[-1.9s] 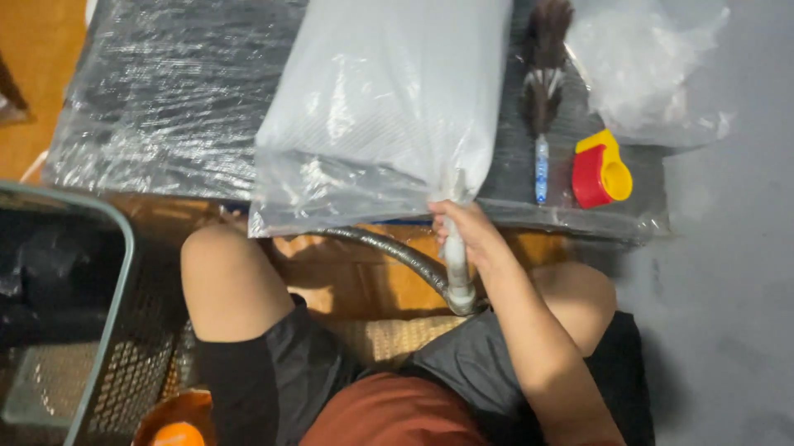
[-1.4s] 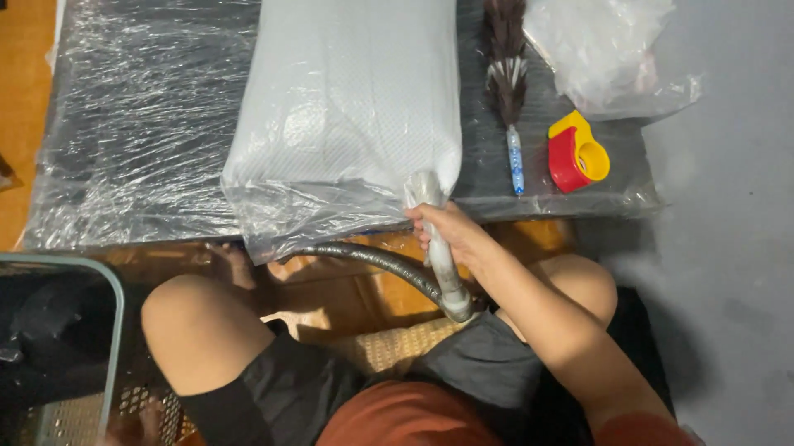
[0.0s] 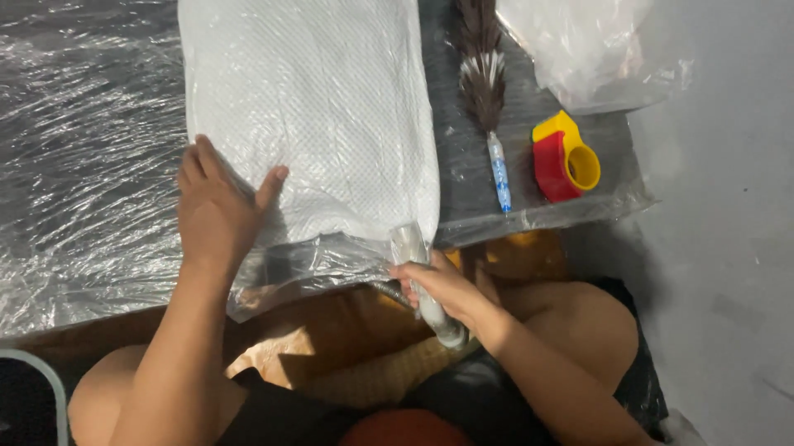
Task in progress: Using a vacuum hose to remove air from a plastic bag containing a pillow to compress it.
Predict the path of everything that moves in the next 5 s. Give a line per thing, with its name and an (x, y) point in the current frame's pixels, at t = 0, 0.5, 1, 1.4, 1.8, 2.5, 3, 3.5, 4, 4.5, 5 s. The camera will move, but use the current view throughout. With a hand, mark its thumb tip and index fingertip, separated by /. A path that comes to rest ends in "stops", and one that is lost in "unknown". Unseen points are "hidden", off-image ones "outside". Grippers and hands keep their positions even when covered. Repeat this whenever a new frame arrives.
left hand: (289, 171)/(201, 142) (290, 172)/(206, 148) (289, 172)/(212, 149) (291, 171)/(215, 150) (293, 172)/(219, 152) (293, 173)/(222, 153) (293, 174)/(225, 154) (294, 175)/(227, 155) (295, 175)/(229, 157) (295, 181)/(234, 155) (290, 200)/(223, 162)

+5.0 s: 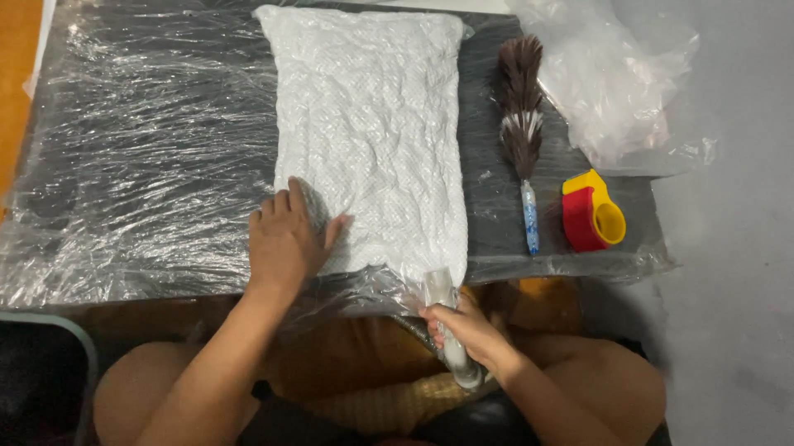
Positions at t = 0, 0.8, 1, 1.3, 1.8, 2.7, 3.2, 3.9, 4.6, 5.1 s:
left hand: (344, 222)/(292, 182) (400, 230)/(359, 176) stops

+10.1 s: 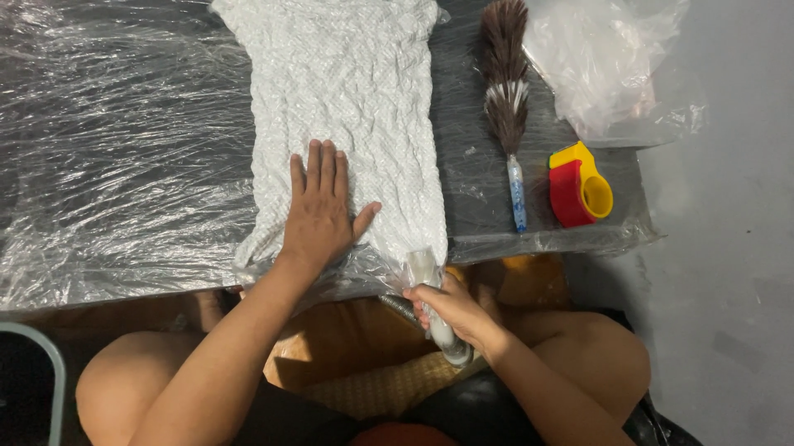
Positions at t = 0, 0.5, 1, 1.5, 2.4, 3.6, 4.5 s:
white pillow in clear plastic bag: (344, 124) (345, 125) (345, 126) (345, 125) (347, 129) (350, 130) (345, 152)
vacuum hose with grey nozzle: (439, 327) (441, 326) (440, 327) (441, 327) (441, 324) (442, 325) (448, 343)
right hand: (408, 293)/(415, 294) (408, 293)/(415, 294) (408, 293)/(416, 293) (408, 293)/(416, 293) (409, 292)/(416, 296) (406, 287)/(412, 289) (414, 311)/(421, 315)

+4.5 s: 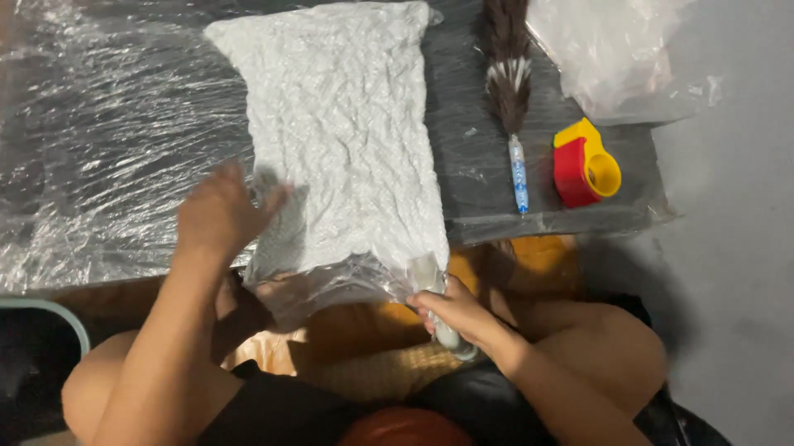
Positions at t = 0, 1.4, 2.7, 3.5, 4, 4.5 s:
white pillow in clear plastic bag: (341, 139) (337, 131) (345, 107) (341, 110) stops
vacuum hose with grey nozzle: (444, 330) (436, 325) (411, 296) (384, 296) (381, 305) (383, 309)
left hand: (292, 192)/(247, 182) (469, 218)/(445, 203) (408, 298)/(389, 292) (388, 281)/(384, 277) (384, 296)/(375, 286) (389, 307)/(379, 295)
right hand: (410, 297)/(418, 301) (406, 294)/(413, 299) (378, 234)/(388, 240) (368, 209)/(373, 218) (364, 210)/(370, 219) (365, 205)/(368, 210)

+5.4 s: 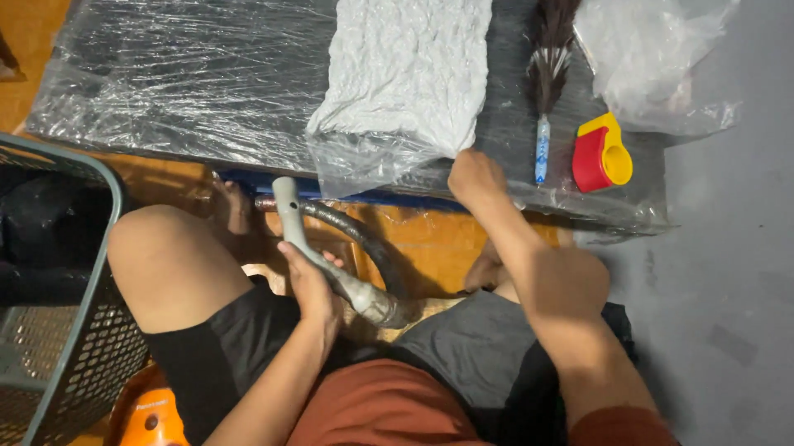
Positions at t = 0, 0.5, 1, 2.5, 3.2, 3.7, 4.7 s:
white pillow in clear plastic bag: (404, 57) (406, 61) (407, 75) (389, 85) (408, 65) (409, 50) (411, 35)
vacuum hose with grey nozzle: (326, 268) (401, 223) (447, 232) (446, 250) stops
left hand: (278, 241)/(310, 245) (355, 198)/(381, 198) (419, 197)/(431, 200) outside (262, 160)/(254, 168) (313, 110)/(289, 137) (364, 82)/(333, 78)
right hand: (459, 164)/(468, 170) (461, 168)/(467, 173) (461, 170)/(466, 179) (443, 182)/(456, 185) (460, 182)/(460, 192) (466, 177)/(466, 181) (454, 185)/(454, 201)

